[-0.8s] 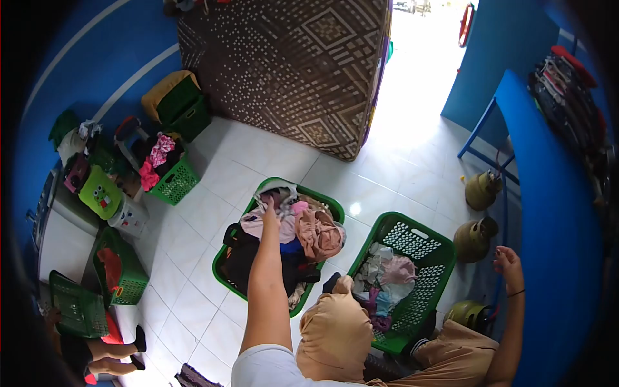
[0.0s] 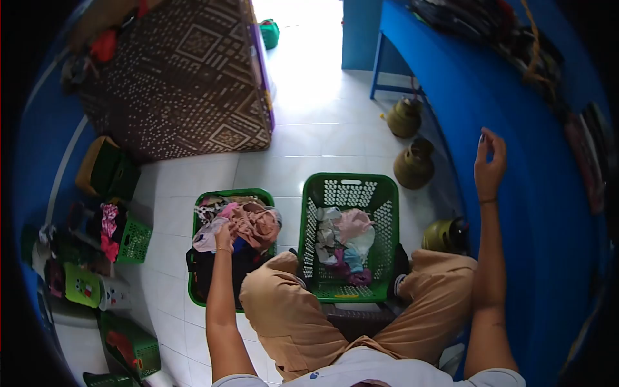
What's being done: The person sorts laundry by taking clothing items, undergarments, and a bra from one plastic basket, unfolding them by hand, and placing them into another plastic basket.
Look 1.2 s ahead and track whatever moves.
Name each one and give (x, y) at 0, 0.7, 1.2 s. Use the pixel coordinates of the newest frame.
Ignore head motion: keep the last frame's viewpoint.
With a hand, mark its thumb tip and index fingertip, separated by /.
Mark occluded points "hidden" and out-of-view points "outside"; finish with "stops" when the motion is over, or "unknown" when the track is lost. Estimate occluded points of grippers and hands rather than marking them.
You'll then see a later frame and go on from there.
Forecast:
small dark grey garment: (256, 203) (324, 195) hidden
left hand: (237, 215)/(240, 213) (316, 191)/(317, 188) (277, 207)/(277, 195)
right hand: (478, 145)/(478, 133) (495, 143)/(504, 127) (495, 143)/(502, 126)

